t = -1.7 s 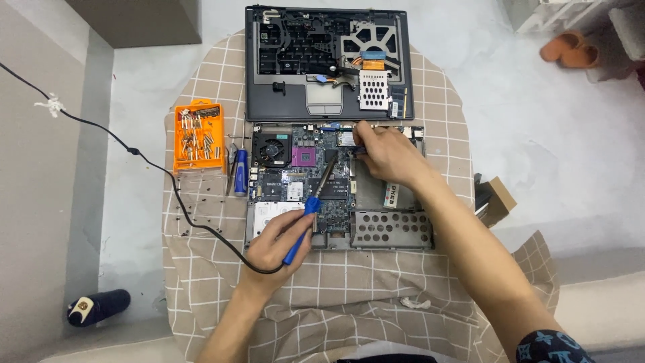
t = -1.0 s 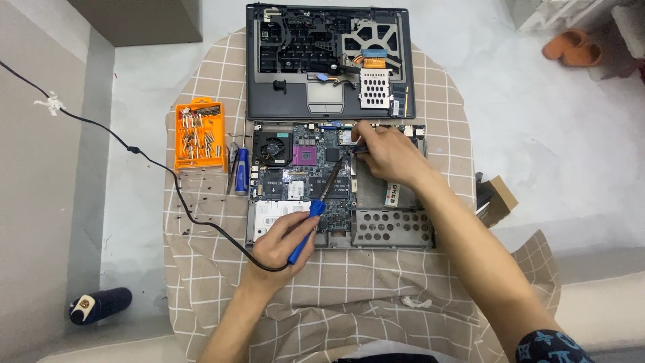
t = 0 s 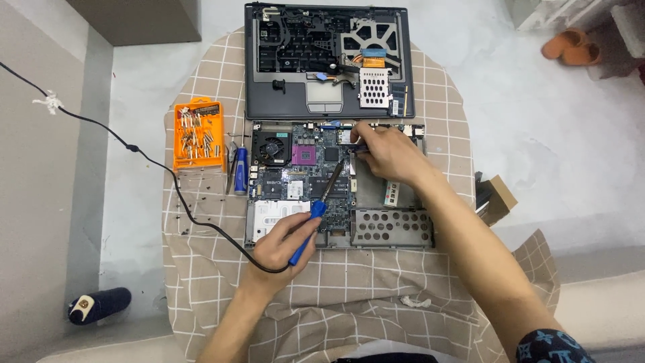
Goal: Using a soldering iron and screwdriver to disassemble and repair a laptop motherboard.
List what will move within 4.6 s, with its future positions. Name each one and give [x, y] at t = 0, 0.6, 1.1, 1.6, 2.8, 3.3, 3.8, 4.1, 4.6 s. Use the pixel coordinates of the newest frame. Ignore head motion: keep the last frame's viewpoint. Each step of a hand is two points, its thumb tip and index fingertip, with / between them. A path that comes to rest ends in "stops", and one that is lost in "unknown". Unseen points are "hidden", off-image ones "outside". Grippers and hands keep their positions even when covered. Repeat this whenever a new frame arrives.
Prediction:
blue-handled soldering iron: [316, 212] [313, 208] [291, 204] [274, 152] [307, 166] stops
small solder wire spool: [361, 147] [361, 147] [371, 145] [375, 149] [372, 154] stops
left hand: [311, 232]/[319, 221] [308, 227]/[313, 215] [284, 221]/[281, 211] [267, 154]/[263, 156] [304, 167]/[300, 170] stops
right hand: [363, 157]/[358, 139] [363, 157]/[357, 141] [367, 157]/[362, 140] [368, 159]/[367, 141] [365, 162]/[371, 136] stops

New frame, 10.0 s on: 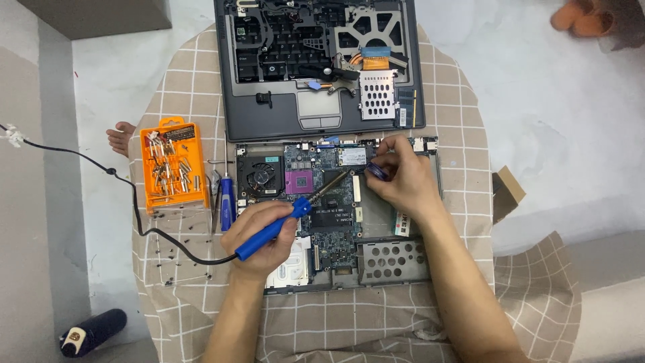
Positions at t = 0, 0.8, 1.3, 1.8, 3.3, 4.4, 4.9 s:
right hand: [369, 177]/[381, 153] [369, 177]/[382, 153] [368, 178]/[381, 153] [368, 178]/[381, 153] [369, 177]/[380, 152] [368, 180]/[372, 163] [366, 178]/[375, 161]

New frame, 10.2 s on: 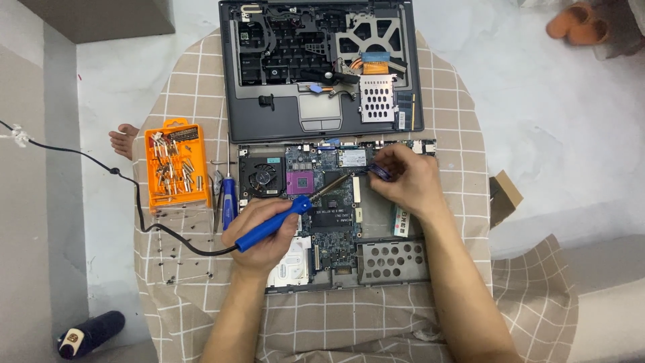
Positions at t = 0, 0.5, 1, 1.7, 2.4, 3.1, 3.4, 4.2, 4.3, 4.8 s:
blue-handled soldering iron: [298, 208] [297, 208] [301, 206] [304, 206] [233, 281] outside outside [155, 353] [156, 352] [164, 344]
small solder wire spool: [380, 172] [378, 174] [377, 174] [377, 174] [437, 206] [478, 342] [401, 202] [413, 211] [414, 217] [405, 216]
left hand: [297, 208]/[291, 207] [296, 208]/[290, 207] [302, 207]/[295, 204] [305, 208]/[297, 205] [219, 312]/[205, 291] outside outside outside outside outside/[130, 359]
right hand: [370, 179]/[378, 160] [368, 183]/[376, 163] [367, 183]/[375, 160] [367, 181]/[375, 158] [414, 187]/[462, 182] [431, 312]/[503, 314] [391, 201]/[394, 183] [400, 209]/[415, 197] [401, 211]/[419, 208] [410, 207]/[404, 198]

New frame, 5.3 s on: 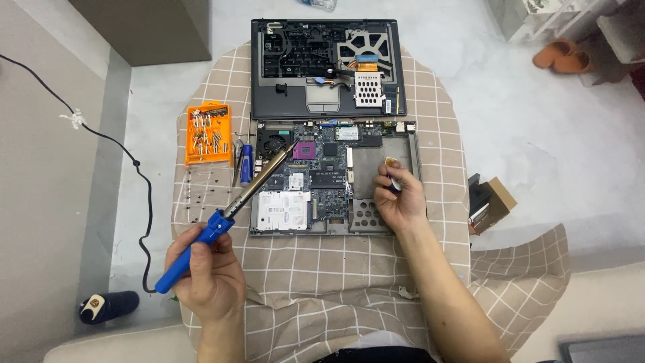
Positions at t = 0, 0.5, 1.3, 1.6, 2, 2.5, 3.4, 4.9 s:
blue-handled soldering iron: [217, 225] [220, 224] [241, 215] [255, 220] [272, 231] [287, 234] [292, 235] [301, 231]
small solder wire spool: [394, 183] [393, 179] [383, 182] [372, 196] stops
left hand: [198, 244]/[193, 230] [204, 244]/[197, 228] [224, 224]/[222, 219] [248, 225]/[241, 224] [268, 235]/[262, 235] [282, 238]/[279, 238] [289, 241]/[287, 239] [294, 241]/[298, 239]
right hand: [391, 171]/[397, 164] [388, 169]/[399, 169] [360, 189]/[376, 185] [354, 204]/[365, 199] stops

